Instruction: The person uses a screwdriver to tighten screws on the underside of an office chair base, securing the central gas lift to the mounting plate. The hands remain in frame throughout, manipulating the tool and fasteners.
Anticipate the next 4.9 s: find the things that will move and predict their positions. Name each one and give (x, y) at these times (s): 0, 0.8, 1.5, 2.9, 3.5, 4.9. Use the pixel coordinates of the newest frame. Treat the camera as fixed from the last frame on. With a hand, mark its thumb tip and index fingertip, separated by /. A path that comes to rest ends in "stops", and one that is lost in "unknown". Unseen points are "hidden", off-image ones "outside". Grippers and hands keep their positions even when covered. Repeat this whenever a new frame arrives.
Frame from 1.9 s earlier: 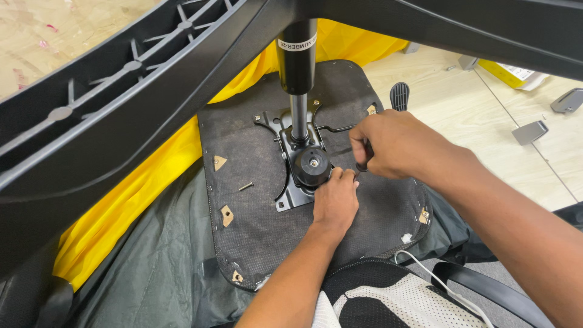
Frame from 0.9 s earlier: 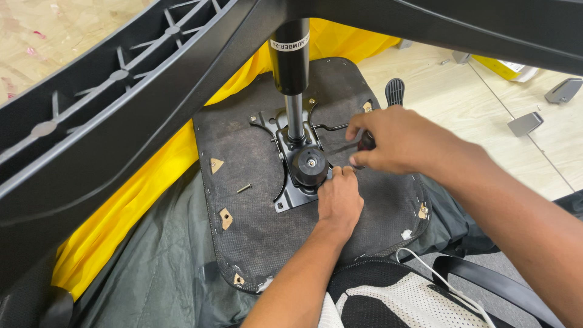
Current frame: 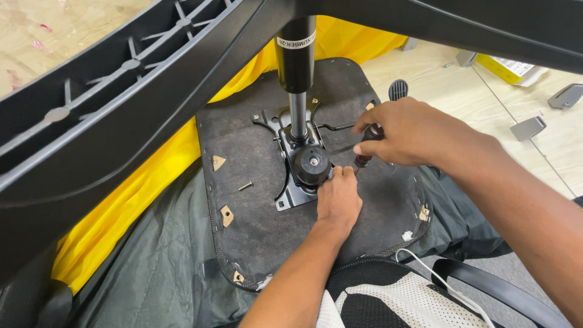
right hand: (360, 150)/(361, 131) (358, 165)/(358, 145) (368, 164)/(364, 154) (360, 157)/(373, 157) (353, 165)/(361, 142) (362, 156)/(372, 154)

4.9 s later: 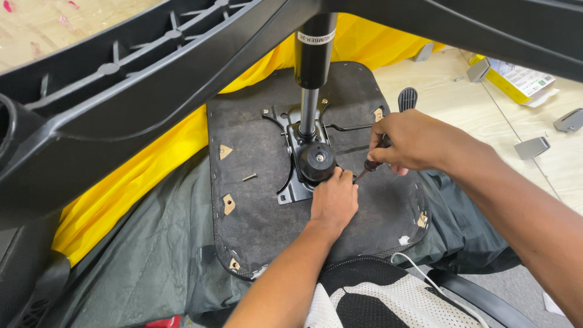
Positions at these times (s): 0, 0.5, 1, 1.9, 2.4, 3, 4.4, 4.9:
screwdriver with dark red and black handle: (373, 161) (378, 160) (380, 162) (380, 159) (377, 160) (377, 152) (386, 155) (390, 155)
left hand: (357, 188)/(348, 182) (356, 188)/(350, 187) (355, 189)/(347, 188) (358, 191)/(357, 187) (358, 183)/(355, 182) (356, 187)/(353, 179) (352, 194)/(365, 170) (355, 196)/(365, 185)
right hand: (369, 157)/(379, 156) (371, 167)/(376, 148) (383, 158)/(389, 154) (380, 150)/(385, 141) (361, 156)/(376, 134) (381, 154)/(381, 130) (372, 146)/(387, 140) (377, 147)/(392, 143)

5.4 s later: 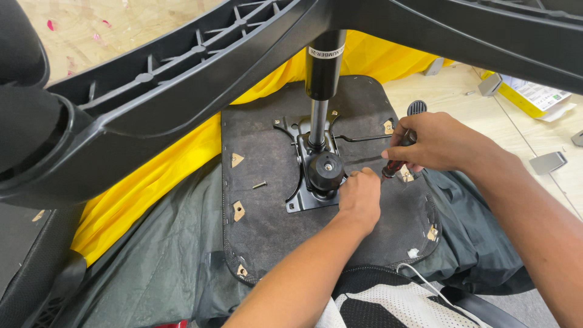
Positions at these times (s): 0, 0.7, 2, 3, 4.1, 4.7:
screwdriver with dark red and black handle: (395, 163) (394, 162) (389, 162) (390, 168) (380, 167) (385, 167)
right hand: (383, 155)/(398, 153) (384, 156)/(397, 151) (384, 158)/(394, 147) (401, 174)/(390, 168) (366, 168)/(382, 150) (392, 173)/(382, 167)

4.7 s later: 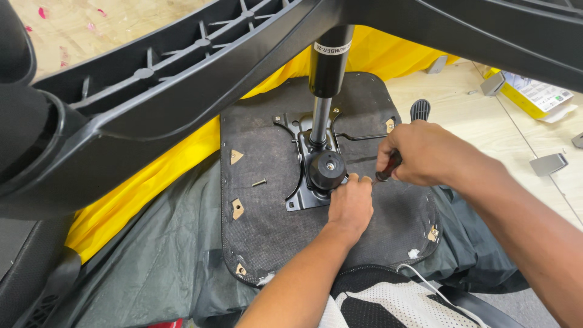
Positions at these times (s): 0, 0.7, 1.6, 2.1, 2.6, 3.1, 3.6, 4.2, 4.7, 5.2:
right hand: (395, 174)/(384, 167) (373, 167)/(390, 164) (380, 170)/(393, 168) (374, 163)/(383, 151) (382, 177)/(383, 168) (365, 152)/(390, 167) (394, 174)/(378, 175) (384, 175)/(381, 166) (369, 160)/(387, 165) (378, 180)/(377, 160)

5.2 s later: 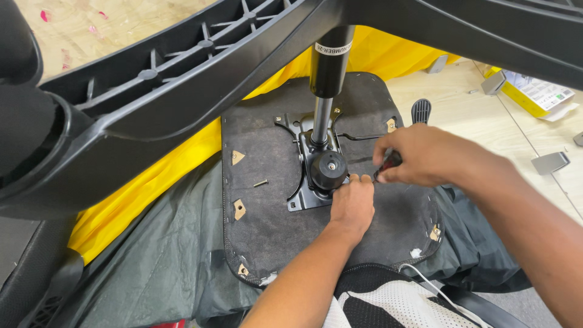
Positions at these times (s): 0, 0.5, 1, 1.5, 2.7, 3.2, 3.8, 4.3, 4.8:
left hand: (364, 199)/(363, 188) (367, 198)/(363, 189) (365, 196)/(362, 187) (364, 204)/(362, 188) (368, 194)/(355, 187) (368, 196)/(358, 191) (366, 197)/(357, 196) (369, 189)/(364, 191) (376, 187)/(371, 187)
right hand: (380, 181)/(379, 161) (396, 173)/(386, 171) (373, 168)/(388, 169) (373, 170)/(391, 162) (389, 171)/(395, 167) (374, 155)/(394, 157) (402, 174)/(397, 160) (385, 148)/(410, 164) (398, 173)/(390, 158)

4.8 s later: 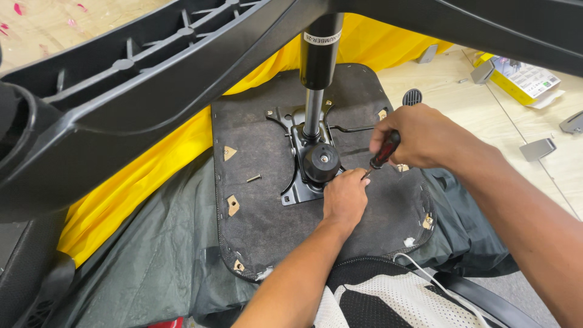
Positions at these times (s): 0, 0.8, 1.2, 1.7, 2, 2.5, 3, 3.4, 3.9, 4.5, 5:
screwdriver with dark red and black handle: (382, 157) (386, 156) (390, 154) (391, 152) (382, 148) stops
left hand: (368, 178)/(364, 178) (390, 166)/(381, 147) (395, 171)/(380, 156) (391, 167)/(394, 124) (397, 170)/(384, 129) (391, 171)/(385, 139) (388, 168)/(388, 133) (394, 174)/(383, 134) (390, 175)/(384, 137) (385, 168)/(382, 143) (382, 165)/(380, 146)
right hand: (390, 163)/(381, 148) (395, 162)/(386, 152) (391, 158)/(400, 139) (398, 157)/(386, 143) (384, 143)/(392, 125) (390, 152)/(388, 122) (389, 146)/(392, 125) (381, 142)/(392, 121) (385, 146)/(390, 124) (395, 144)/(391, 117) (394, 144)/(389, 114)

